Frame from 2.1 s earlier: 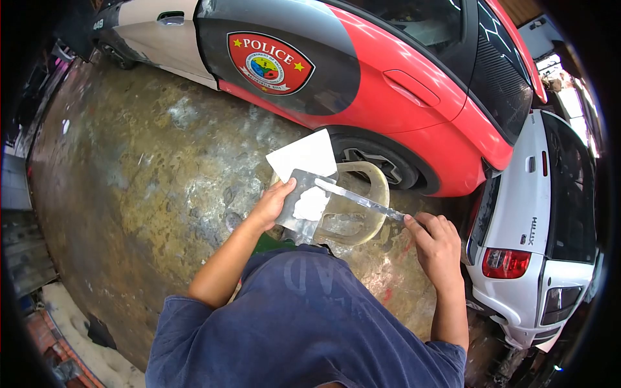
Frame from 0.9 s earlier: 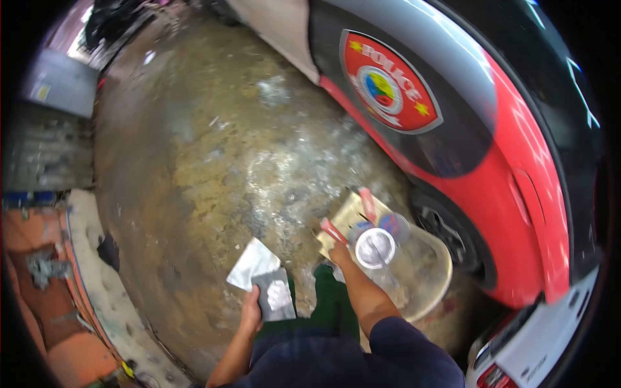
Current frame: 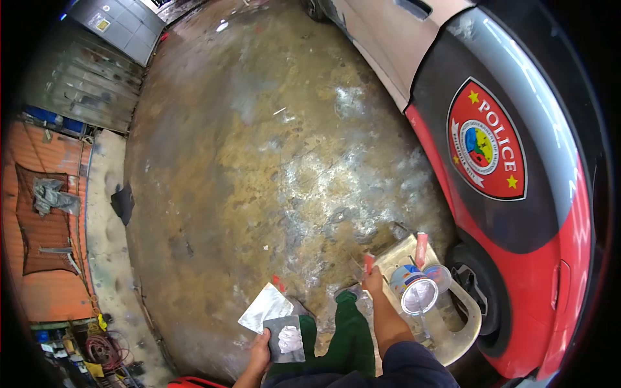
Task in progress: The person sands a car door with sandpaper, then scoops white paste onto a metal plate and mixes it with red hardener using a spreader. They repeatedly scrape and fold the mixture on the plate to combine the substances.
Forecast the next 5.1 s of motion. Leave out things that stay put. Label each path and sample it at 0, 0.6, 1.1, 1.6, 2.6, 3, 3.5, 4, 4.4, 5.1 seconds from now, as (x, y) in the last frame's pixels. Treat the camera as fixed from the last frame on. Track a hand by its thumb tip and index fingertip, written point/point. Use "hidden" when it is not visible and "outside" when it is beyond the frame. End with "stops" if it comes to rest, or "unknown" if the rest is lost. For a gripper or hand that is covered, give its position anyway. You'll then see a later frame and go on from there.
gray metal mixing plate: (284, 339) (256, 332) (255, 357) (253, 363) (227, 371) (231, 370) (229, 372) (250, 367) (270, 356) (328, 302)
shiny rectangular spreader: (265, 308) (240, 289) (240, 316) (247, 326) (228, 345) (233, 342) (230, 343) (256, 335) (280, 319) (328, 257)
red hardener tube: (369, 265) (318, 386) outside outside outside outside outside (284, 378) (302, 362) (402, 313)
left hand: (265, 330)/(274, 327) (233, 316)/(253, 311) (230, 339)/(252, 331) (235, 344)/(252, 346) (215, 357)/(236, 363) (219, 356)/(242, 360) (217, 358)/(234, 362) (240, 352)/(239, 351) (262, 338)/(257, 345) (315, 282)/(326, 281)
right hand: (364, 272)/(370, 270) outside/(315, 371) outside outside outside/(260, 387) outside/(259, 385) outside/(259, 384) (265, 385)/(272, 381) (294, 374)/(300, 370) (402, 298)/(399, 292)

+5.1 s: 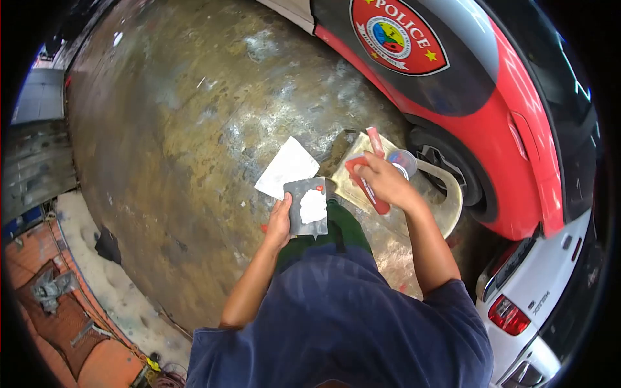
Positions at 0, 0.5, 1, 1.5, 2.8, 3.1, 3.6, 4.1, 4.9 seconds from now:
gray metal mixing plate: (306, 207) (292, 217) (292, 217) (211, 246) (136, 282) (104, 279) (136, 289) (124, 292) (125, 287)
shiny rectangular spreader: (287, 169) (264, 193) (268, 190) (229, 162) (158, 303) (153, 302) (159, 272) (132, 299) (136, 308)
red hardener tube: (368, 185) (340, 172) (347, 169) stops
left hand: (286, 193)/(296, 191) (271, 209)/(279, 209) (273, 208)/(282, 208) (190, 245)/(205, 233) (129, 282)/(136, 276) (103, 287)/(108, 275) (127, 288)/(129, 280) (118, 293)/(119, 283) (118, 287)/(119, 278)
right hand: (358, 169)/(355, 168) (337, 171)/(341, 170) (308, 158)/(304, 161) (248, 156)/(240, 146) (169, 306)/(153, 305) (165, 305)/(146, 305) (177, 275)/(148, 275) (141, 305)/(130, 303) (150, 308)/(127, 313)

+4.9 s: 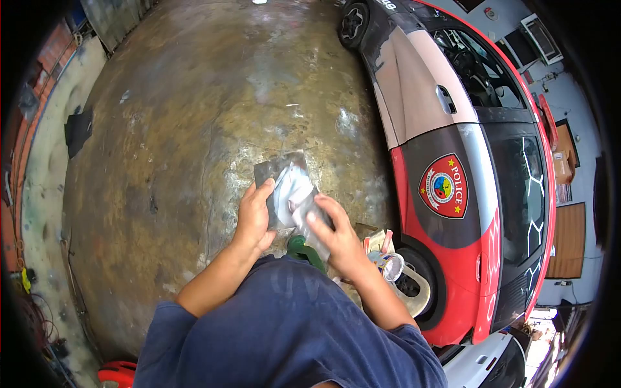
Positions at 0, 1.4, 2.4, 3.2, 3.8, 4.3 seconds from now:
gray metal mixing plate: (285, 190) (281, 193) (281, 185) (276, 201) (288, 205) (281, 179)
shiny rectangular spreader: (314, 223) (309, 224) (288, 224) (335, 201) (315, 204) (314, 241)
left hand: (271, 180)/(279, 174) (267, 183)/(273, 175) (275, 176)/(274, 168) (264, 189)/(267, 182) (284, 196)/(290, 182) (268, 177)/(267, 165)
right hand: (318, 236)/(302, 217) (311, 236)/(297, 222) (304, 238)/(282, 230) (345, 212)/(329, 196) (328, 219)/(308, 207) (317, 255)/(304, 244)

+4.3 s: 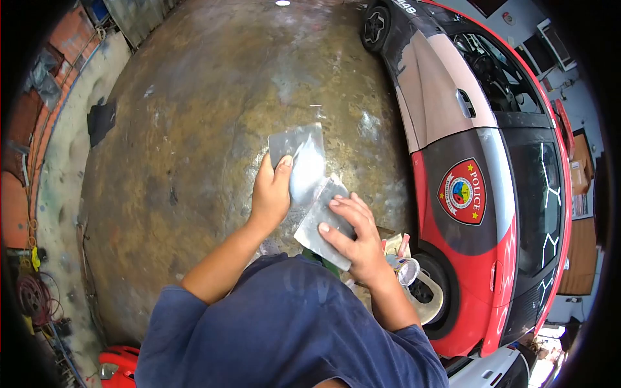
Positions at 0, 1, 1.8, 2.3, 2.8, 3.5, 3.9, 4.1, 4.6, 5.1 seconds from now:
gray metal mixing plate: (299, 163) (305, 190) (295, 190) (265, 175) (249, 195) (246, 195) (246, 197) (246, 198) (248, 197) (258, 199)
shiny rectangular spreader: (328, 223) (337, 186) (325, 229) (325, 214) (330, 206) (335, 215) (333, 216) (335, 218) (339, 219) (350, 222)
left hand: (287, 160)/(287, 149) (303, 181)/(310, 162) (282, 180)/(292, 171) (238, 160)/(253, 156) (221, 181)/(240, 178) (219, 182)/(238, 179) (219, 184)/(239, 180) (220, 183)/(241, 181) (220, 183)/(241, 181) (233, 185)/(251, 182)
right hand: (330, 238)/(317, 224) (349, 206)/(328, 191) (321, 245)/(314, 231) (335, 228)/(325, 207) (341, 219)/(338, 210) (345, 229)/(341, 217) (346, 230)/(341, 219) (346, 233)/(342, 218) (349, 230)/(346, 220) (356, 233)/(357, 224)

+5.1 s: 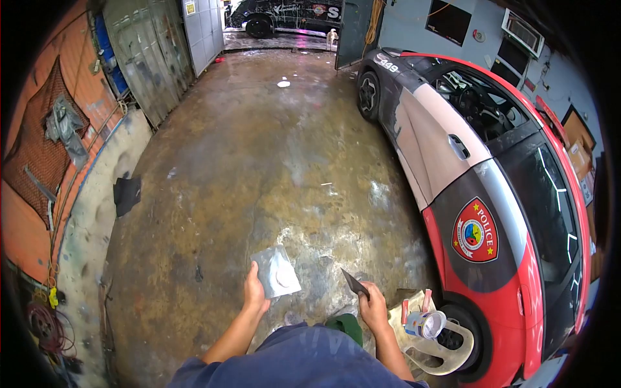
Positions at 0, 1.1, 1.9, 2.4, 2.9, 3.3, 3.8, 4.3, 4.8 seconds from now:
gray metal mixing plate: (276, 273) (363, 312) (396, 348) (388, 336) (395, 344) (397, 331) (402, 338) (364, 293) (330, 264)
shiny rectangular spreader: (355, 284) (424, 337) (438, 324) (421, 343) (449, 342) (424, 363) (441, 327) (371, 318) (347, 295)
left hand: (253, 261)/(269, 259) (348, 304)/(357, 299) (392, 334)/(400, 333) (384, 326)/(389, 321) (391, 333)/(394, 332) (390, 325)/(377, 316) (398, 330)/(398, 322) (361, 285)/(359, 280) (319, 255)/(325, 253)
right hand: (362, 293)/(361, 285) (427, 342)/(429, 335) (447, 319)/(444, 311) (428, 344)/(428, 332) (453, 348)/(457, 335) (420, 364)/(429, 355) (439, 337)/(437, 327) (375, 331)/(362, 323) (346, 309)/(338, 291)

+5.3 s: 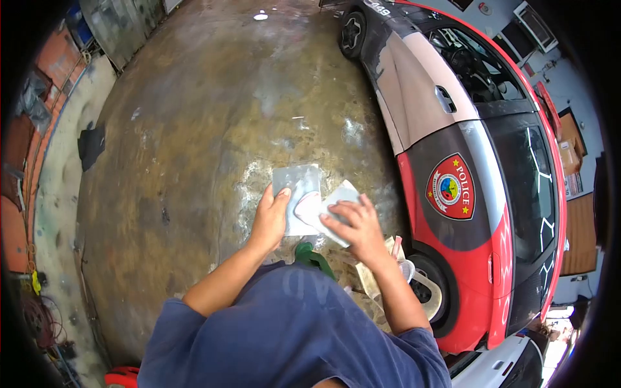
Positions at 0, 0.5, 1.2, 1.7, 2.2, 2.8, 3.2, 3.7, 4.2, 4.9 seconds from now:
gray metal mixing plate: (297, 200) (302, 194) (279, 204) (286, 209) (268, 171) (264, 204) (275, 209) (268, 197) (268, 210) (266, 178)
shiny rectangular spreader: (339, 212) (315, 223) (339, 208) (327, 204) (310, 230) (324, 211) (296, 214) (292, 236) (319, 212) (301, 234)
left hand: (286, 189)/(289, 181) (296, 193)/(297, 185) (264, 193)/(270, 186) (277, 199)/(284, 193) (258, 173)/(259, 162) (251, 196)/(257, 188) (268, 202)/(274, 192) (255, 188)/(260, 179) (255, 200)/(261, 193) (257, 178)/(256, 170)
right hand: (342, 232)/(323, 219) (322, 242)/(304, 229) (348, 223)/(330, 204) (337, 222)/(318, 209) (319, 249)/(298, 232) (331, 228)/(311, 216) (311, 232)/(290, 222) (300, 251)/(277, 237) (328, 230)/(308, 217) (317, 250)/(298, 236)

